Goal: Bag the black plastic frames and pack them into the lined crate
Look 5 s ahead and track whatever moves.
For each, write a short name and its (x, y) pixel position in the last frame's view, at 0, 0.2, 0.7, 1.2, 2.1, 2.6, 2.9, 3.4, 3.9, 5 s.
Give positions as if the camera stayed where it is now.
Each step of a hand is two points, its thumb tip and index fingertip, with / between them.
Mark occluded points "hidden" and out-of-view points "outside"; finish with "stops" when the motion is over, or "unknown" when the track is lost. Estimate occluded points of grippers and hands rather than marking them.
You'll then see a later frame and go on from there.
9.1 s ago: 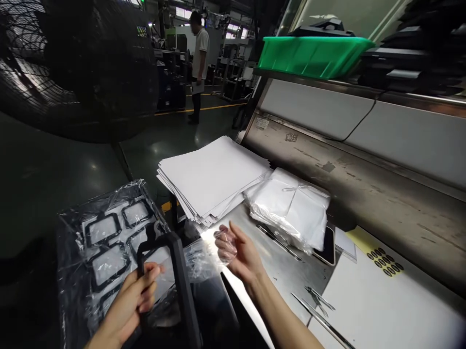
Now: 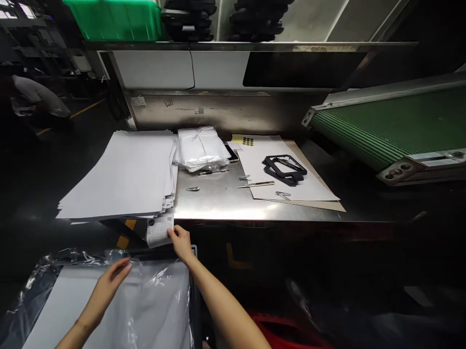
strip of printed labels: (160, 230) (160, 234) (171, 236) (176, 285) (220, 304) (226, 293) (204, 260) (189, 239) (192, 231) (172, 180)
single printed label: hidden hidden hidden hidden hidden hidden (263, 247) hidden hidden (218, 217)
large clear plastic crate liner: (116, 296) (132, 292) stops
left hand: (131, 262)/(131, 257) (149, 225)/(155, 227) (151, 221)/(154, 223) (179, 244)/(181, 246) (215, 279)/(208, 298) (224, 279)/(221, 287) (197, 244)/(198, 244) (158, 211)/(163, 213) (147, 197)/(153, 196) (164, 212)/(161, 208)
right hand: (168, 227)/(169, 232) (169, 223)/(169, 230) (179, 243)/(186, 251) (207, 305)/(206, 276) (214, 270)/(219, 281) (222, 258)/(226, 262) (249, 230)/(242, 238) (192, 229)/(192, 232) (192, 215)/(196, 218) (221, 208)/(219, 207)

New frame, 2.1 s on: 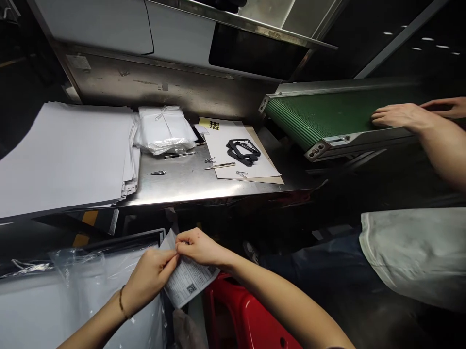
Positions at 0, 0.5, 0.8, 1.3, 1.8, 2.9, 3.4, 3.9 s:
strip of printed labels: (185, 273) (191, 263) (171, 239) (155, 223) (160, 215) (135, 165) (135, 165) hidden
single printed label: hidden hidden (224, 219) hidden hidden (184, 198) (190, 289) (202, 266)
left hand: (179, 254)/(172, 271) (188, 251)/(186, 260) (163, 226)/(164, 226) (117, 198)/(124, 200) (101, 184)/(110, 182) (125, 199)/(122, 195) (189, 292)/(187, 295) (176, 272)/(176, 265)
right hand: (178, 246)/(183, 254) (188, 234)/(191, 237) (212, 206)/(207, 214) (158, 213)/(158, 215) (158, 199)/(162, 201) (187, 189)/(185, 188) (191, 276)/(188, 278) (203, 260)/(201, 264)

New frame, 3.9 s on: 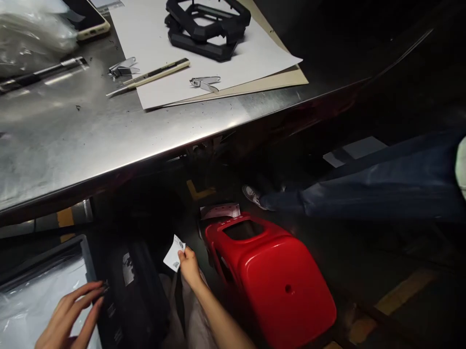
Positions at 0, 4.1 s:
left hand: (103, 306)/(105, 293) outside/(131, 262)
right hand: (175, 246)/(174, 250) outside/(171, 314)

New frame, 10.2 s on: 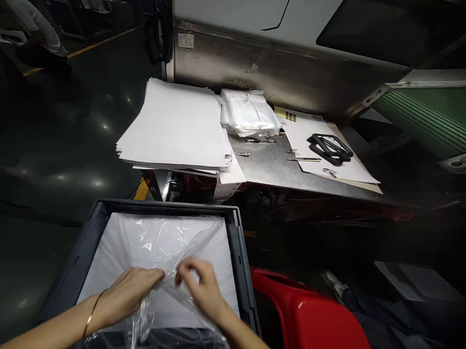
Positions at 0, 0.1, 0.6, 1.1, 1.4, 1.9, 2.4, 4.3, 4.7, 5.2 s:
large clear plastic crate liner: (166, 276) (166, 268) (170, 251) (169, 250) (168, 258) (167, 257) (164, 258) (167, 259) (166, 267) (160, 245)
left hand: (148, 286)/(161, 286) (152, 277)/(163, 284) (159, 257)/(162, 261) (163, 253)/(162, 259) (138, 277)/(141, 278) (144, 275)/(150, 274) (141, 262)/(140, 263) (170, 272)/(177, 277) (159, 271)/(165, 281) (160, 265)/(160, 261)
right hand: (176, 264)/(170, 274) (179, 231)/(174, 240) (183, 235)/(181, 222) (177, 241)/(182, 244) (198, 223)/(200, 225) (206, 228)/(205, 231) (202, 222)/(201, 225) (173, 275)/(152, 265) (169, 276)/(163, 279) (159, 247)/(148, 250)

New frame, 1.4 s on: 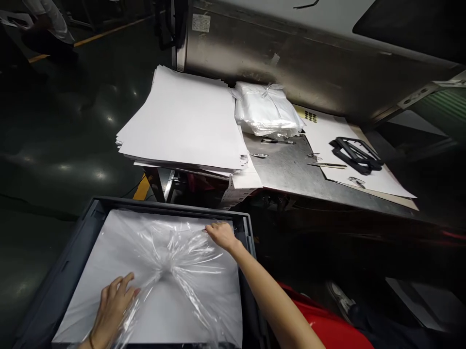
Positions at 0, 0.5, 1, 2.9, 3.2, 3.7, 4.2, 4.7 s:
large clear plastic crate liner: (167, 269) (166, 269) (163, 270) (167, 279) (166, 286) (160, 256) (164, 250) (166, 266)
left hand: (132, 290)/(136, 290) (139, 289)/(146, 287) (136, 271)/(135, 272) (170, 294)/(177, 299) (156, 293)/(163, 305) (159, 282)/(158, 275) (159, 264)/(160, 268) (125, 294)/(135, 289)
right hand: (203, 230)/(205, 232) (212, 237)/(211, 240) (208, 230)/(207, 233) (174, 308)/(148, 294) (169, 300)/(161, 302) (159, 260)/(145, 262) (167, 261)/(158, 261) (181, 250)/(179, 247)

